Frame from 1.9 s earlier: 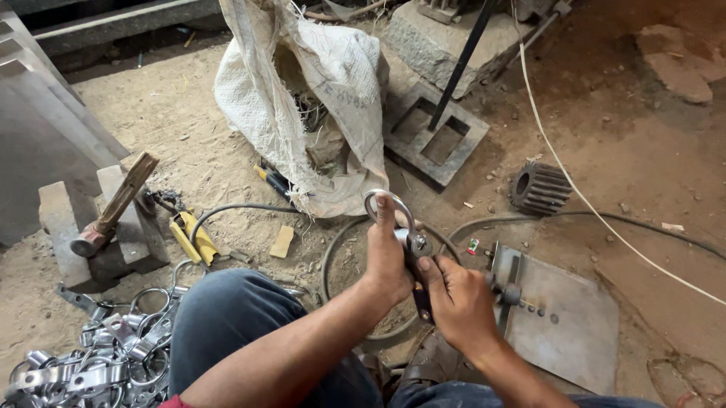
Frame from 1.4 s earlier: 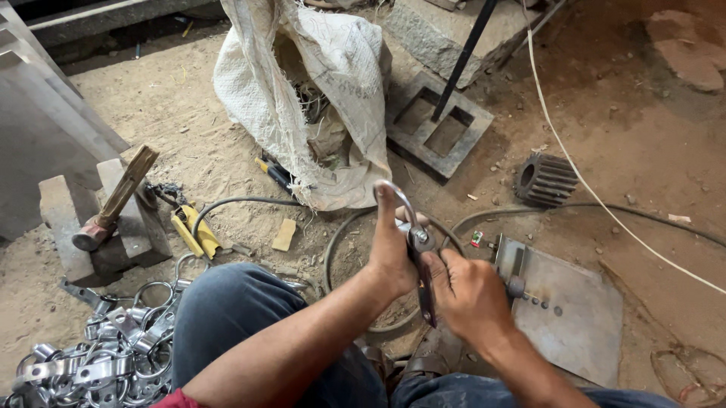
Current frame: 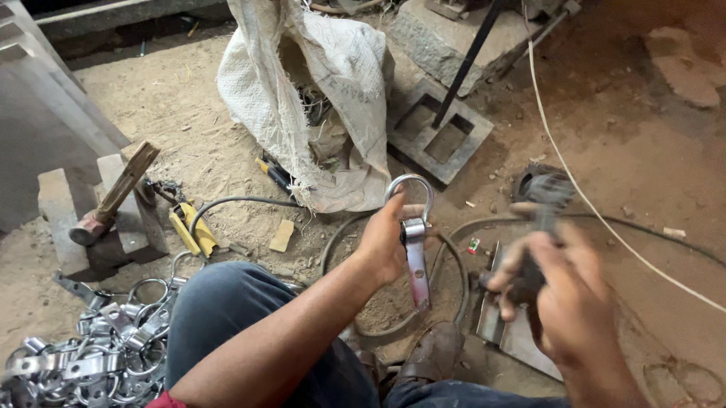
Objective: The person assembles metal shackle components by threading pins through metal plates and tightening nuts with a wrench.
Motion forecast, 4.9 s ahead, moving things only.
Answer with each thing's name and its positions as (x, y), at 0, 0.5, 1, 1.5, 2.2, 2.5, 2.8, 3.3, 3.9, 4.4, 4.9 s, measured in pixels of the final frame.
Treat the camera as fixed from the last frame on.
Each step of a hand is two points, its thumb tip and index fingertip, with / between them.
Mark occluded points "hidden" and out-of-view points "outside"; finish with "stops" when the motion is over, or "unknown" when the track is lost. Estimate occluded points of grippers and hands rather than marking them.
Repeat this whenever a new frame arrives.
steel open-ended wrench: (538, 249) (510, 235) (465, 259) (434, 282) (460, 305) (517, 257) (466, 264) (460, 276) (542, 240) (516, 249) (442, 302)
chrome shackle with flat plate: (413, 233) (421, 238) (408, 242) (408, 237) (420, 278) (412, 238) (420, 238) (428, 236) (475, 252) (399, 241) (403, 231)
left hand: (401, 190)/(428, 211) (386, 183)/(427, 218) (385, 179)/(407, 221) (359, 188)/(398, 217) (440, 200)/(434, 250) (390, 185)/(422, 210) (396, 193)/(431, 211) (378, 179)/(429, 182) (461, 240)/(467, 245) (374, 169)/(422, 183) (356, 169)/(410, 172)
right hand: (541, 238)/(520, 218) (495, 249)/(483, 249) (464, 265)/(455, 255) (430, 283)/(424, 283) (446, 312)/(456, 320) (499, 260)/(490, 249) (457, 272)/(458, 255) (468, 274)/(452, 270) (548, 240)/(525, 249) (522, 251)/(505, 261) (449, 277)/(437, 296)

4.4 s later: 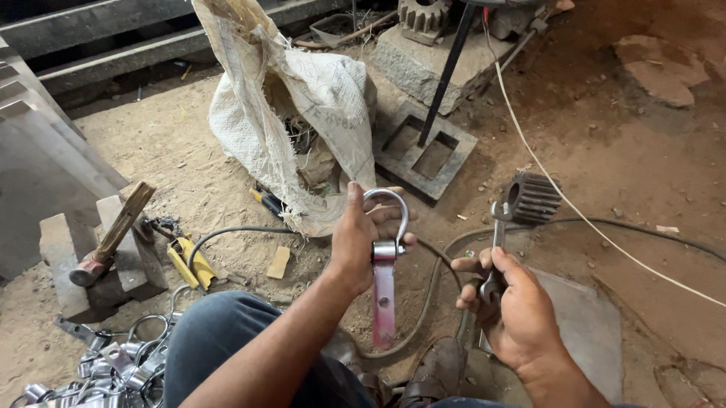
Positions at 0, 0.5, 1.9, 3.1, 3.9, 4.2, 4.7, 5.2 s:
steel open-ended wrench: (497, 252) (434, 311) (502, 251) (562, 238) (522, 239) (461, 263) (454, 266) (451, 269)
chrome shackle with flat plate: (385, 254) (387, 243) (443, 272) (482, 266) (429, 257) (411, 233) (410, 229) (414, 234)
left hand: (353, 187)/(402, 197) (335, 189)/(388, 187) (437, 238)/(450, 254) (465, 276)/(470, 255) (428, 232)/(442, 255) (402, 212)/(416, 230) (409, 216)/(417, 228) (407, 213)/(419, 236)
right hand: (503, 252)/(488, 264) (438, 285)/(428, 305) (469, 254)/(480, 260) (524, 228)/(526, 232) (499, 246)/(499, 240) (464, 260)/(454, 256) (448, 267)/(445, 253) (443, 270)/(448, 257)

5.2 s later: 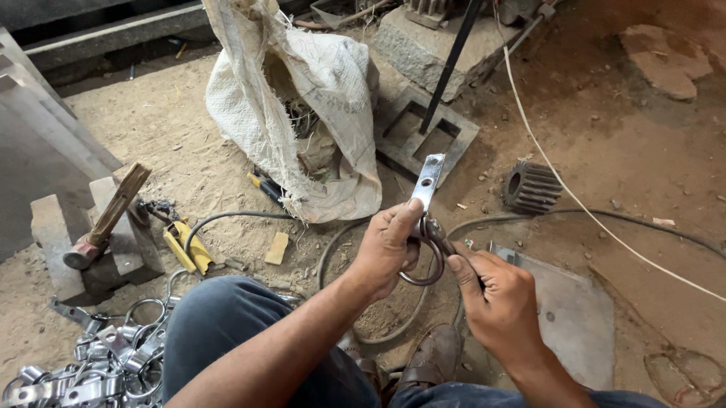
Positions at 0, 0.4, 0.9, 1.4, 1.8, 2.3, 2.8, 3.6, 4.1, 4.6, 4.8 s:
steel open-ended wrench: (458, 258) (467, 254) (477, 242) (481, 233) (470, 257) (512, 222) (519, 236) (515, 237) (526, 238) (519, 223) (517, 218)
chrome shackle with flat plate: (421, 222) (426, 227) (413, 210) (412, 219) (412, 218) (422, 212) (435, 247) (272, 145) hidden hidden hidden
left hand: (414, 201)/(426, 224) (412, 197)/(431, 228) (418, 212)/(420, 202) (397, 194)/(422, 209) (384, 191)/(424, 205) (421, 211)/(433, 201) (410, 193)/(444, 207) (240, 123)/(261, 116) (83, 318)/(86, 311) (79, 264)/(69, 259) (214, 156)/(217, 147)
right hand: (450, 260)/(455, 246) (459, 253)/(463, 242) (476, 245)/(461, 238) (483, 241)/(471, 217) (462, 257)/(461, 223) (511, 228)/(506, 215) (521, 222)/(511, 225) (513, 227)/(507, 226) (532, 187)/(512, 185) unknown

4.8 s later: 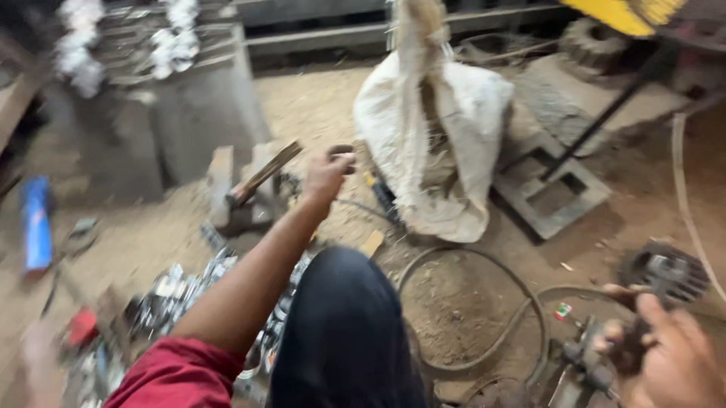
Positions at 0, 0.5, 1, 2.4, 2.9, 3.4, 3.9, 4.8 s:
steel open-ended wrench: (644, 317) (613, 334) (603, 328) (606, 353) (564, 357) (567, 367) (559, 358) (526, 353)
chrome shackle with flat plate: hidden hidden (439, 134) (570, 279) (549, 270) (536, 260) (526, 257) (519, 284)
left hand: (347, 162)/(350, 156) (447, 143)/(440, 131) (454, 141)/(436, 122) (599, 311)/(573, 232) (535, 220)/(558, 240) (497, 184)/(530, 231) (506, 175)/(530, 239) (497, 216)/(519, 255)
right hand: (650, 300)/(635, 290) (613, 328)/(596, 318) (597, 324)/(579, 310) (557, 345)/(550, 338) (528, 349)/(532, 335) (533, 361)/(551, 311) (537, 354)/(550, 306) (530, 337)/(508, 357)

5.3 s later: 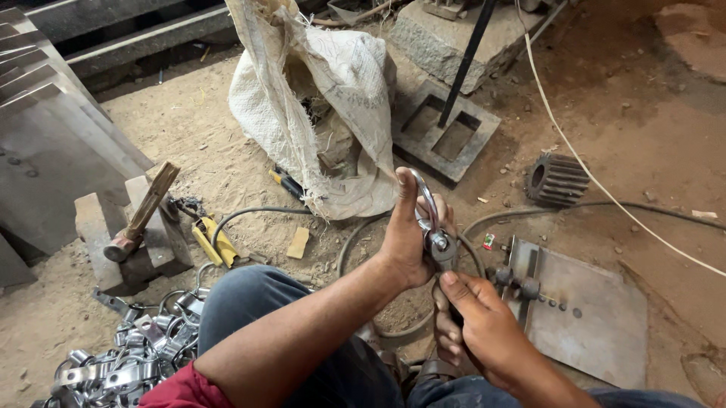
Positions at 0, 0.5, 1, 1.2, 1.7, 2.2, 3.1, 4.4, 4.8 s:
steel open-ended wrench: (451, 292) (453, 291) (462, 286) (472, 279) (483, 293) (487, 299) (452, 300) (457, 298) (458, 295)
chrome shackle with flat plate: (432, 235) (434, 233) (437, 240) (441, 235) (442, 253) (440, 260) (435, 244) (443, 242) (442, 238)
left hand: (394, 173)/(430, 220) (395, 164)/(436, 209) (411, 160)/(440, 214) (418, 159)/(441, 213) (429, 169)/(445, 235) (441, 179)/(450, 236) (388, 192)/(433, 225) (411, 174)/(445, 219) (404, 181)/(445, 225)
right hand: (447, 276)/(440, 307) (444, 271)/(449, 309) (449, 277)/(464, 311) (460, 273)/(474, 304) (462, 292)/(488, 321) (469, 294)/(482, 325) (456, 273)/(445, 308) (454, 275)/(456, 313) (455, 273)/(454, 310)

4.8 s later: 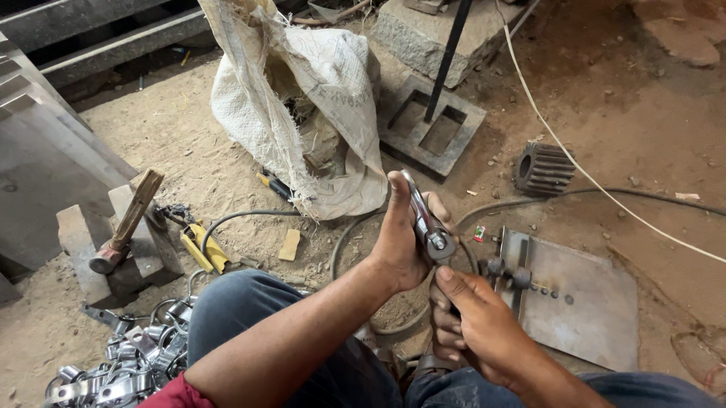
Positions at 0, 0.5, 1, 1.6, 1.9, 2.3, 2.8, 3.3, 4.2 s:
steel open-ended wrench: (449, 291) (447, 294) (462, 294) (478, 295) (457, 295) (441, 294) (442, 295) (467, 302) (442, 292)
chrome shackle with flat plate: (430, 235) (429, 239) (433, 250) (427, 266) (420, 238) (425, 238) (426, 239) (421, 279) (418, 236)
left hand: (389, 179)/(433, 221) (389, 177)/(425, 225) (409, 168)/(436, 222) (438, 183)/(455, 230) (384, 170)/(412, 211) (374, 192)/(416, 220) (380, 177)/(419, 220) (450, 187)/(447, 244) (367, 188)/(417, 212)
right hand: (445, 270)/(445, 306) (440, 273)/(443, 313) (447, 277)/(468, 316) (456, 290)/(481, 317) (448, 271)/(455, 311) (444, 268)/(437, 307) (439, 273)/(442, 315) (442, 299)/(466, 321) (442, 265)/(434, 305)

